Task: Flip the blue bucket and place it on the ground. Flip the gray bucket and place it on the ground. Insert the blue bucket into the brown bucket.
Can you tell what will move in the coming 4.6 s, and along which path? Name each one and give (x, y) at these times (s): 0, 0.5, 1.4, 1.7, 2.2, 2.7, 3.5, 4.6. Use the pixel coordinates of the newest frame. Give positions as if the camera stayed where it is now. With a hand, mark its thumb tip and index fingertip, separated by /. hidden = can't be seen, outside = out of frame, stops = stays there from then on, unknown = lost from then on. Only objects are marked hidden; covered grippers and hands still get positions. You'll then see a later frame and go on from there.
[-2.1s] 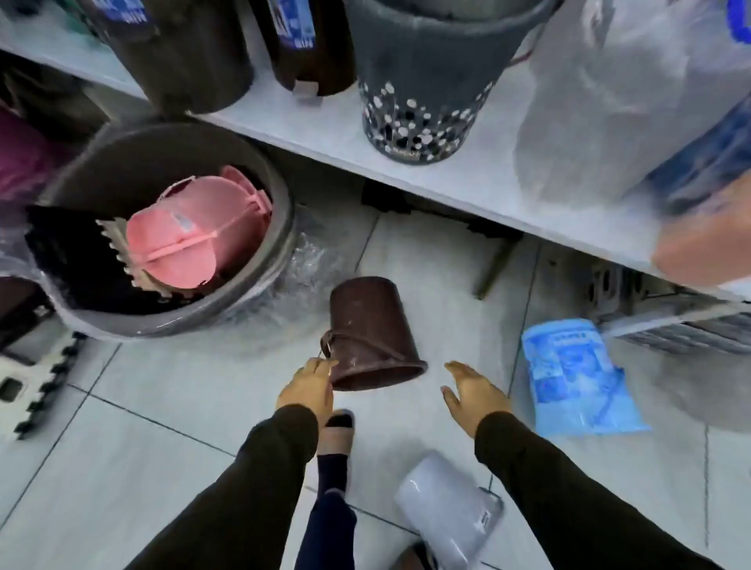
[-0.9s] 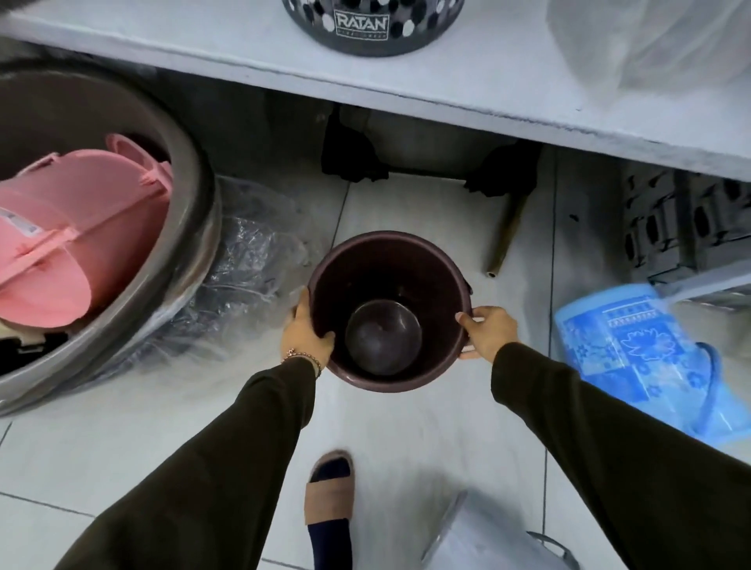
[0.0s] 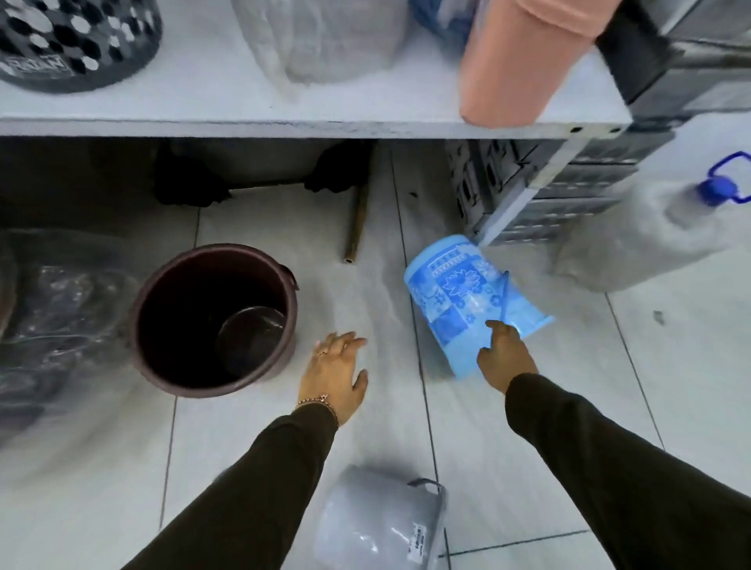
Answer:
blue patterned plastic bucket: (472, 302) (470, 309) (492, 297) (492, 297) (492, 297) (492, 297) (492, 297) (490, 291)
gray plastic bucket: (381, 521) (381, 521) (381, 521) (381, 521) (380, 523) (388, 484) (394, 507) (394, 507)
left hand: (370, 371)/(372, 340) (466, 378)/(455, 353) (478, 337)/(450, 299) (476, 397)/(466, 355) (420, 546)/(446, 543) (332, 556)/(343, 546) (393, 536)/(401, 471) (432, 318)/(409, 298)
right hand: (491, 357)/(495, 326) (535, 341)/(537, 332) (564, 339)/(575, 337) (543, 402)/(551, 396) outside outside (540, 547)/(551, 491) (560, 303)/(557, 298)

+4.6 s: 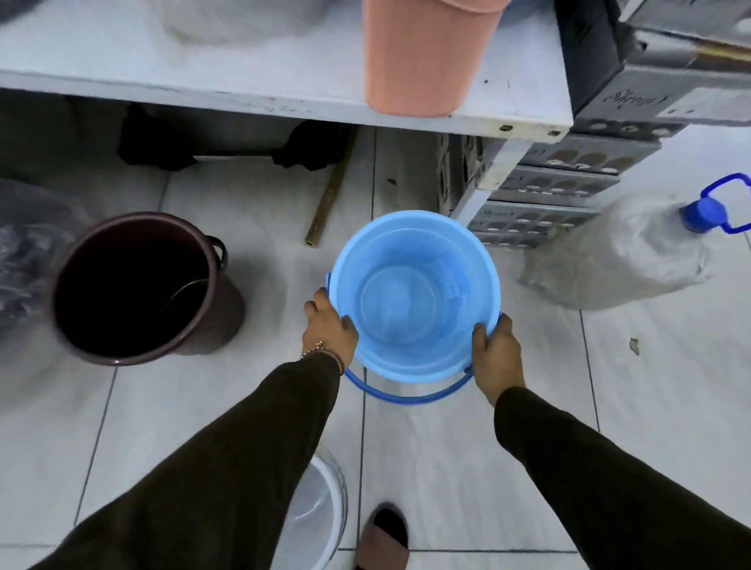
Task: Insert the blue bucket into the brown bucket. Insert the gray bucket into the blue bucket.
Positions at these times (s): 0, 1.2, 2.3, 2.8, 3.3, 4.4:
blue patterned plastic bucket: (413, 297) (97, 306) (97, 333) (97, 333) (97, 333) (105, 310)
gray plastic bucket: (307, 514) (307, 514) (290, 497) (299, 423) (91, 291) (144, 315)
left hand: (339, 318)/(322, 294) (13, 366)/(21, 339) outside/(204, 534) (210, 539)/(185, 495) outside (51, 353)/(41, 349)
right hand: (478, 322)/(482, 315) (159, 331)/(184, 309) outside (320, 525)/(348, 488) (116, 357)/(157, 322) (151, 298)/(176, 296)

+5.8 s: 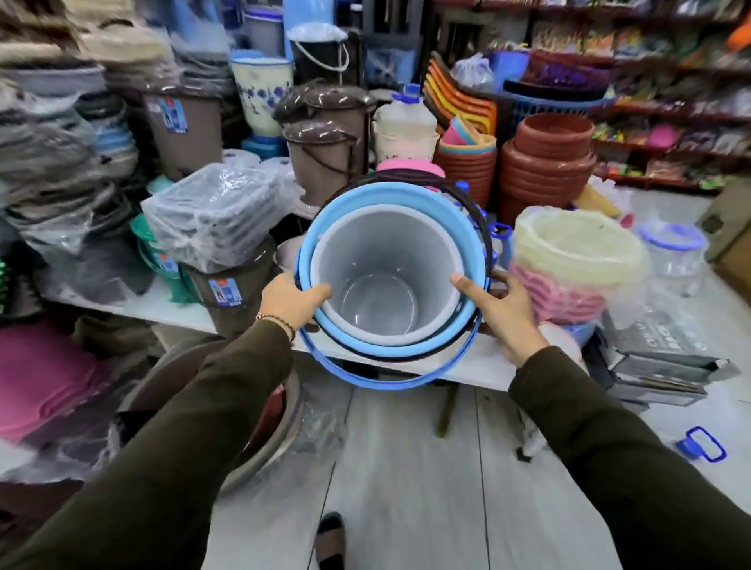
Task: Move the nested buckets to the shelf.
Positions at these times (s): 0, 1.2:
brown plastic bucket: (395, 282) (378, 279)
blue patterned plastic bucket: (391, 273) (378, 264)
gray plastic bucket: (386, 276) (376, 262)
left hand: (334, 279)/(319, 279) (351, 264)/(342, 265)
right hand: (453, 267)/(476, 263) (406, 263)/(417, 275)

